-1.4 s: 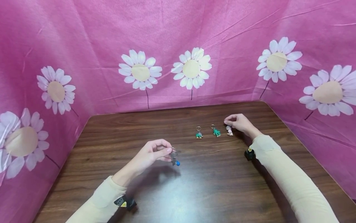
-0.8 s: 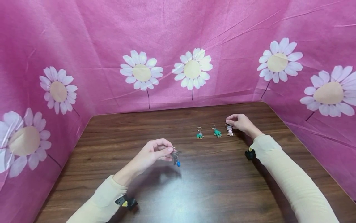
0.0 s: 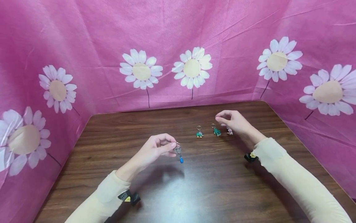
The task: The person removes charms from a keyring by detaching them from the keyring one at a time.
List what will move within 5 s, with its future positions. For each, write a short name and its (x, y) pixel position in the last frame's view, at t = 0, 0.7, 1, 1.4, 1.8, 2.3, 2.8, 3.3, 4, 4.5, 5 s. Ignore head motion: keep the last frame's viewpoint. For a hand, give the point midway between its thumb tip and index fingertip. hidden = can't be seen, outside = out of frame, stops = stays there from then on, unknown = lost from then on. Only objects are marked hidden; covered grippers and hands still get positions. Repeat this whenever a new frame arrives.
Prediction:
silver key on a keyring: (178, 149) (184, 145) (183, 145) (181, 146) (179, 145) (178, 147) (179, 151) (184, 152) (183, 151) (185, 155) (180, 150)
blue figure charm: (181, 160) (182, 156) (182, 156) (186, 154) (180, 154) (192, 157) (200, 146) (199, 144) (200, 146) stops
left hand: (180, 147) (185, 142) (185, 142) (183, 142) (183, 141) (183, 143) (184, 148) (186, 153) (184, 150) (186, 156) (183, 149)
right hand: (220, 120) (188, 157) (188, 156) (190, 151) (187, 154) (189, 152) (189, 153) (189, 150) (191, 151) (190, 153) (188, 152)

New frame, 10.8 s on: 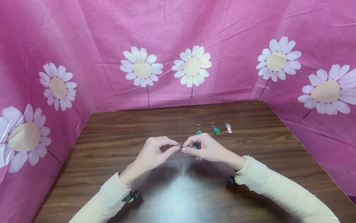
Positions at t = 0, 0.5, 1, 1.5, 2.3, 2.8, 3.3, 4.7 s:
silver key on a keyring: (179, 148) (180, 149) (180, 148) (179, 151) (180, 147) (181, 152) (176, 142) (167, 139)
blue figure charm: (196, 147) (196, 147) (196, 148) (197, 147) (197, 144) (197, 144) (197, 145) (191, 139)
left hand: (182, 148) (183, 148) (182, 148) (182, 147) (183, 147) (184, 151) (180, 141) (170, 139)
right hand: (187, 153) (186, 153) (186, 153) (186, 152) (187, 149) (188, 150) (186, 149) (192, 131)

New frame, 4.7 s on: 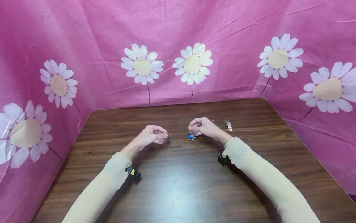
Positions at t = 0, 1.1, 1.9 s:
silver key on a keyring: (167, 137) (165, 131) (165, 130)
blue figure charm: (191, 137) (186, 131) (186, 129)
left hand: (170, 136) (164, 130) (164, 129)
right hand: (192, 129) (188, 125) (189, 121)

